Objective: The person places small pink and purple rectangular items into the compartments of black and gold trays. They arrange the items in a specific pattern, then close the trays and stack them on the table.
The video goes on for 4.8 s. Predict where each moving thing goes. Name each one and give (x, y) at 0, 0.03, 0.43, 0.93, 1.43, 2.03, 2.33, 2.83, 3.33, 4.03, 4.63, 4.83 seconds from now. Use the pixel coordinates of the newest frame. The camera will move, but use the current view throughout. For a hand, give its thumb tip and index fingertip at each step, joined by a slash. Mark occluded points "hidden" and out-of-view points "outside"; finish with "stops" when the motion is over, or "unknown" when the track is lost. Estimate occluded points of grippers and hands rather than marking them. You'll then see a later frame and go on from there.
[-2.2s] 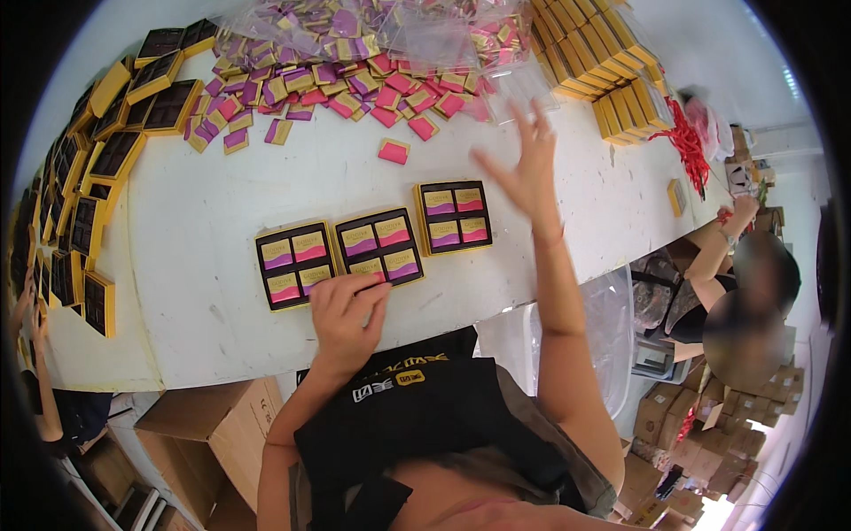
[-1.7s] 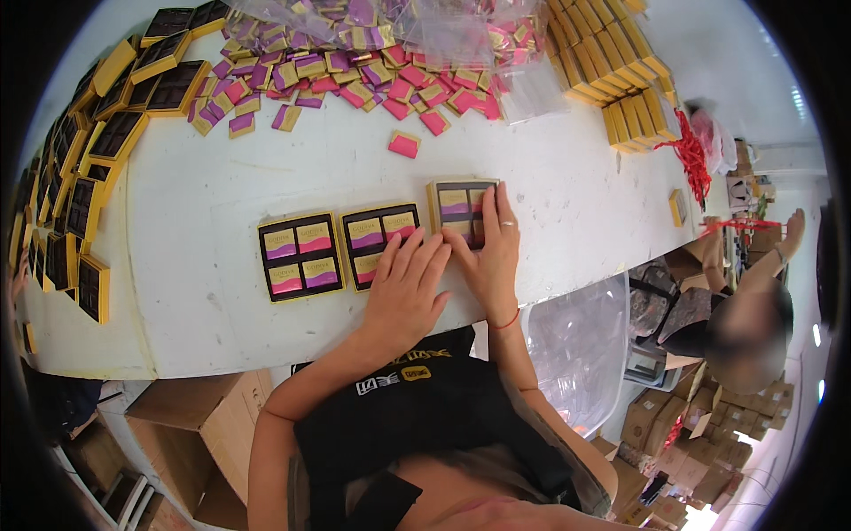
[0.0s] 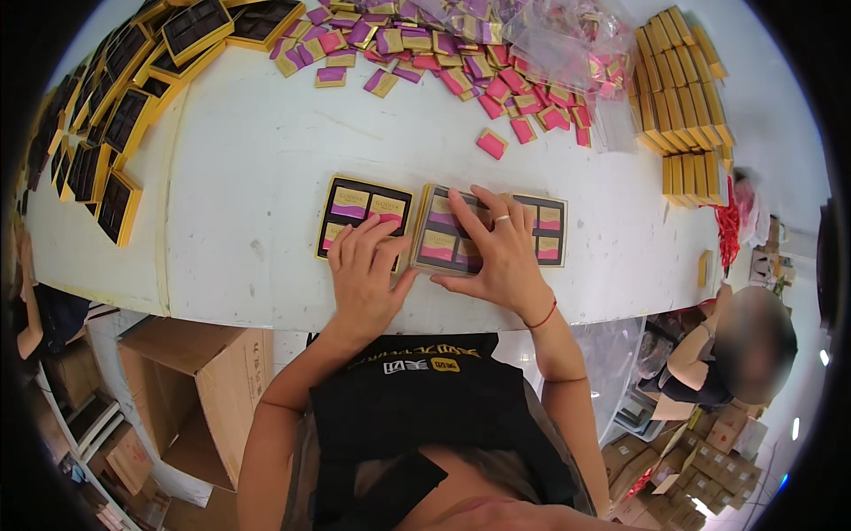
filled black and gold tray: (364, 223) (364, 223) (364, 223) (364, 223) (364, 223) (386, 231) (384, 235) (380, 234) (582, 254) (641, 209) (683, 171) (683, 171)
filled black and gold tray: (452, 231) (452, 231) (450, 230) (545, 234) (545, 234) (545, 234) (545, 234) (545, 234) (580, 225) (611, 217) hidden hidden
filled black and gold tray: (532, 231) (532, 231) (532, 231) (532, 231) (532, 231) (532, 231) (532, 231) (532, 231) (570, 226) (603, 222) hidden hidden
clear plastic lid: (452, 230) (452, 230) (451, 229) (548, 234) (548, 234) (548, 234) (548, 234) (548, 234) hidden hidden hidden hidden
clear plastic lid: hidden hidden hidden hidden (538, 21) (380, 230) (377, 237) (383, 234) (595, 261) (647, 210) (685, 170) (685, 170)
left hand: (411, 269)/(408, 242) (411, 269)/(407, 242) (403, 270)/(408, 235) (363, 251)/(347, 217) (388, 279)/(334, 211) (389, 272)/(335, 199) (391, 273)/(348, 206) (375, 274)/(342, 211) (523, 261)/(516, 163) (620, 200)/(613, 194) (650, 176)/(641, 167) (383, 45)/(365, 7)
right hand: (439, 278)/(454, 196) (441, 276)/(453, 193) (444, 278)/(444, 196) (553, 233)/(591, 148) (519, 42)/(534, 5) (390, 201)/(361, 172) (383, 220)/(357, 181) (404, 274)/(363, 187) (555, 290)/(566, 197) (611, 232)/(639, 226) (667, 209)/(665, 201) (670, 201)/(679, 199)

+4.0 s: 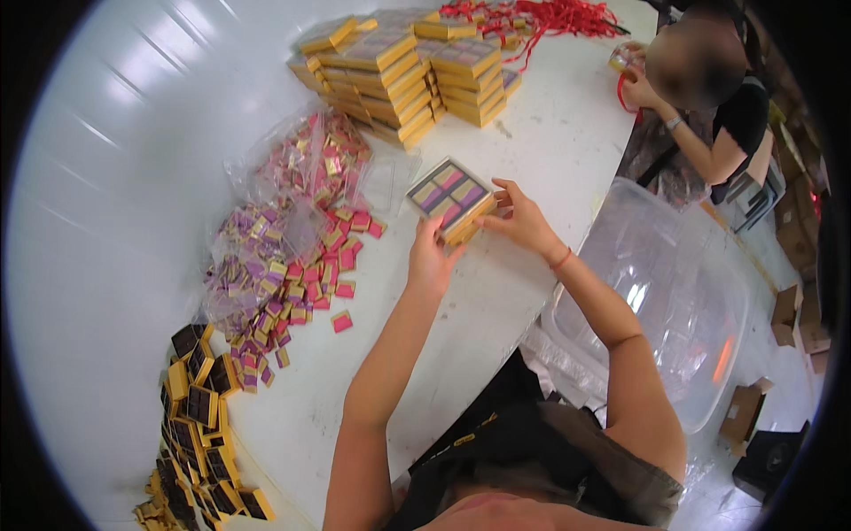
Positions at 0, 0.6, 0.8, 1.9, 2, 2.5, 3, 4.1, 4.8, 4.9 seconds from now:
filled black and gold tray: (451, 196) (443, 110) stops
clear plastic lid: (449, 194) (442, 106) stops
black and gold compartment tray: hidden hidden hidden (394, 363) (395, 363) (388, 343) (377, 339) (389, 329) (393, 311) (389, 317)
black and gold compartment tray: hidden hidden hidden (326, 417) (330, 401) (345, 416) (341, 390) stops
black and gold compartment tray: (221, 377) (221, 377) (221, 377) (221, 377) (221, 377) (221, 377) hidden (288, 437) (314, 429) (318, 421)
left hand: (439, 215)/(445, 207) (418, 176)/(422, 170) (260, 343)/(235, 339) (364, 427)/(319, 406) (366, 411)/(323, 393) (390, 436)/(347, 407) (260, 369)/(234, 359) (326, 437)/(308, 438) (353, 438)/(316, 433) (356, 427)/(320, 421)
right hand: (480, 226)/(499, 177) (505, 121)/(501, 117) (481, 128)/(486, 112) (383, 345)/(369, 339) (384, 343)/(374, 338) (380, 316)/(383, 302) (356, 309)/(365, 297) (375, 305)/(375, 298) (386, 289)/(379, 278) (383, 290)/(379, 281)

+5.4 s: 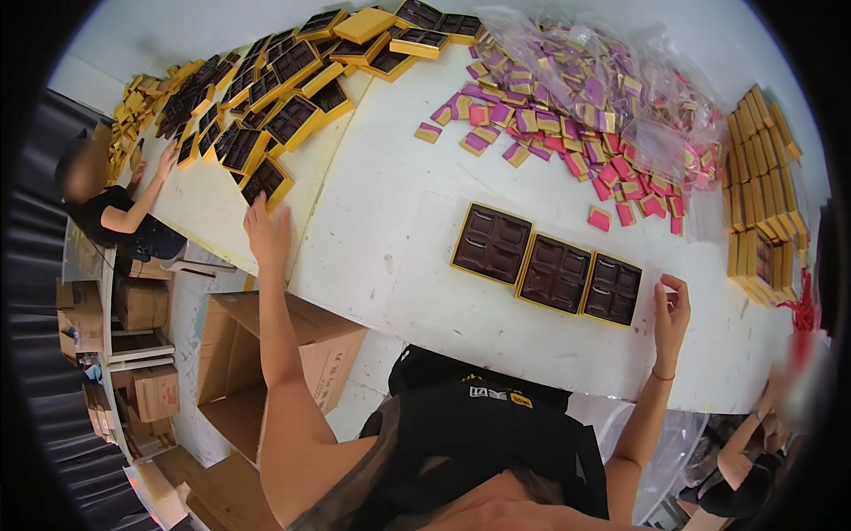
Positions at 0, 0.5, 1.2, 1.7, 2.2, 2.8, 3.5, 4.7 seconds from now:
black and gold compartment tray: (613, 289) (614, 291) (646, 300) stops
black and gold compartment tray: (266, 183) (432, 214) (468, 231) stops
purple and gold wrapped piece: hidden hidden (518, 146) (484, 175) (447, 202) (448, 205) (458, 210) (461, 214)
pink and gold wrapped piece: (598, 219) (598, 219) (594, 205) (562, 221) (505, 206) (480, 208) (479, 213) (489, 220)
left hand: (285, 212)/(265, 193) (448, 252)/(446, 216) (518, 160)/(513, 142) (502, 165)/(497, 157) (453, 187)/(449, 172) (448, 186)/(431, 186) (449, 250)/(457, 213) (489, 143)/(489, 116)
right hand: (656, 288)/(661, 278) (623, 289)/(641, 260) (600, 215)/(601, 214) (570, 225)/(560, 216) (510, 207)/(500, 189) (486, 210)/(487, 203) (488, 224)/(485, 210) (572, 176)/(585, 163)

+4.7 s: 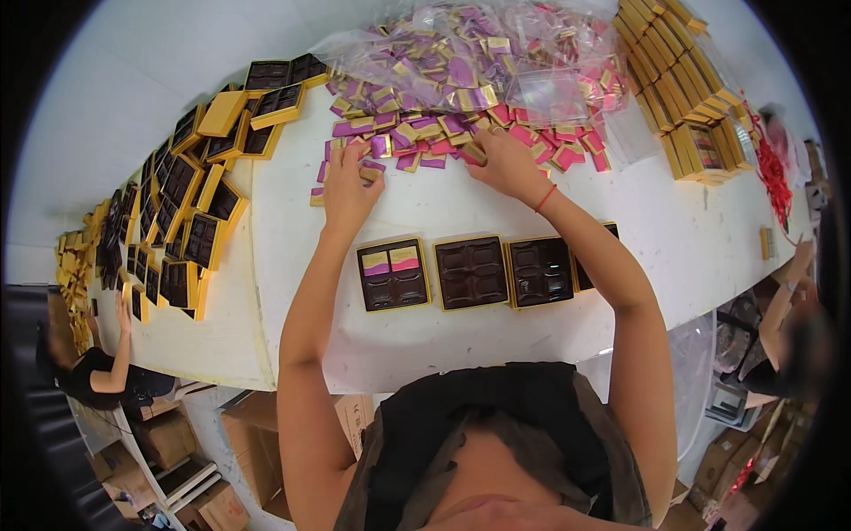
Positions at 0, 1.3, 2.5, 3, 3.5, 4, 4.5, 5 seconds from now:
purple and gold wrapped piece: (371, 171) (384, 300) (369, 299) (422, 292) (428, 296) stops
pink and gold wrapped piece: (472, 154) (412, 285) (387, 300) stops
purple and gold wrapped piece: hidden (477, 164) (477, 164) (477, 164) (477, 164) (474, 172) (453, 245) (463, 259)
pink and gold wrapped piece: hidden (507, 172) (507, 172) (507, 172) (506, 167) (520, 187) (505, 238) (488, 249)
left hand: (379, 177)/(366, 151) (388, 309)/(383, 280) (361, 304)/(360, 289) (421, 304)/(423, 288) (429, 300)/(425, 274) (475, 179)/(470, 162) (448, 233)/(439, 222) (462, 278)/(458, 253)
right hand: (472, 166)/(479, 146) (428, 285)/(412, 274) (410, 314)/(391, 287) (483, 274)/(479, 245) (512, 176)/(513, 166) (528, 184)/(520, 188) (507, 233)/(493, 211) (496, 247)/(492, 234)

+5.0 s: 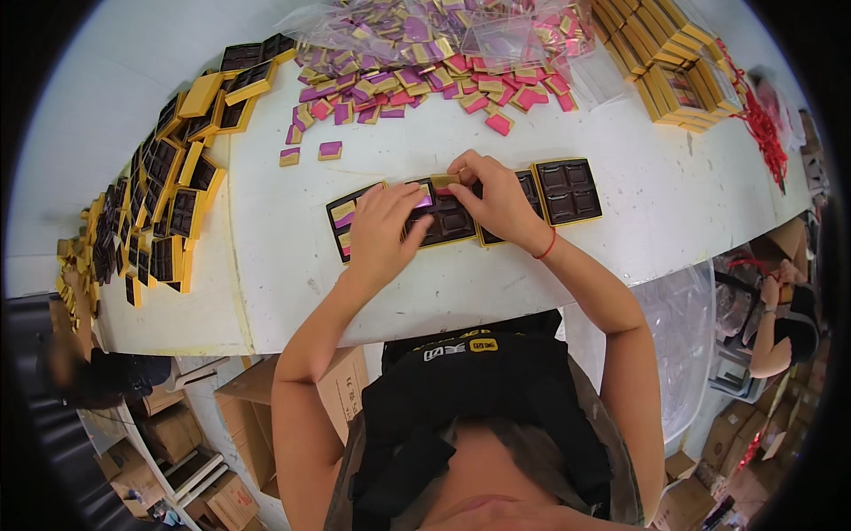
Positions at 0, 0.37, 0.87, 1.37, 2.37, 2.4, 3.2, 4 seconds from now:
purple and gold wrapped piece: hidden hidden (361, 92) (387, 177) (450, 234) stops
pink and gold wrapped piece: (499, 122) (499, 122) (499, 122) (477, 147) (427, 219) (422, 228) (422, 240) (422, 240)
purple and gold wrapped piece: hidden hidden hidden hidden hidden hidden (369, 101) (485, 183)
pink and gold wrapped piece: hidden hidden hidden hidden hidden hidden (473, 102) (518, 187)
left hand: (425, 220)/(419, 194) (436, 240)/(425, 202) (371, 93)/(359, 76) (405, 178)/(397, 160) (424, 249)/(419, 229) (412, 247)/(406, 229) (370, 92)/(374, 90) (484, 194)/(474, 185)
right hand: (458, 186)/(451, 173) (453, 220)/(444, 190) (502, 128)/(507, 112) (481, 143)/(470, 133) (438, 221)/(432, 208) (436, 226)/(429, 213) (484, 107)/(472, 99) (532, 209)/(523, 196)

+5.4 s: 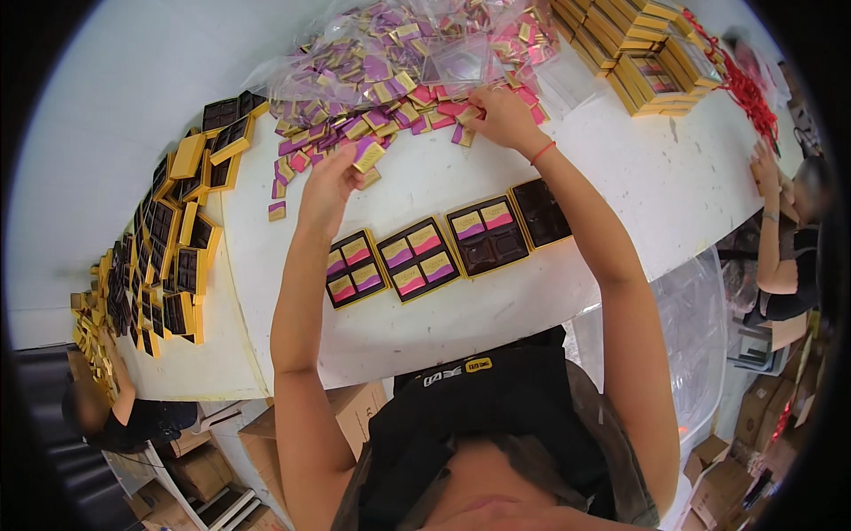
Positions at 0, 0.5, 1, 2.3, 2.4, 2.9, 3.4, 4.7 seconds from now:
purple and gold wrapped piece: (367, 155) (485, 227) (505, 230) (503, 258) stops
pink and gold wrapped piece: (471, 115) (483, 118) (567, 209) (505, 228) (485, 242) (475, 261) (470, 270) (470, 270)
pink and gold wrapped piece: (368, 177) (368, 177) (368, 177) (368, 177) (368, 177) (368, 177) (368, 177) (526, 195)
purple and gold wrapped piece: (463, 135) (463, 135) (463, 135) (463, 135) (463, 135) (463, 135) (455, 132) (552, 199)
left hand: (350, 149)/(365, 147) (466, 219)/(469, 206) (500, 233)/(500, 212) (486, 281)/(486, 261) (462, 285)/(458, 268) (470, 287)/(473, 256) (463, 285)/(457, 264) (525, 186)/(513, 186)
right hand: (471, 118)/(474, 108) (476, 129)/(477, 114) (565, 205)/(572, 195) (511, 227)/(510, 211) (496, 238)/(497, 229) (494, 261)/(487, 256) (461, 138)/(466, 128) (561, 196)/(558, 183)

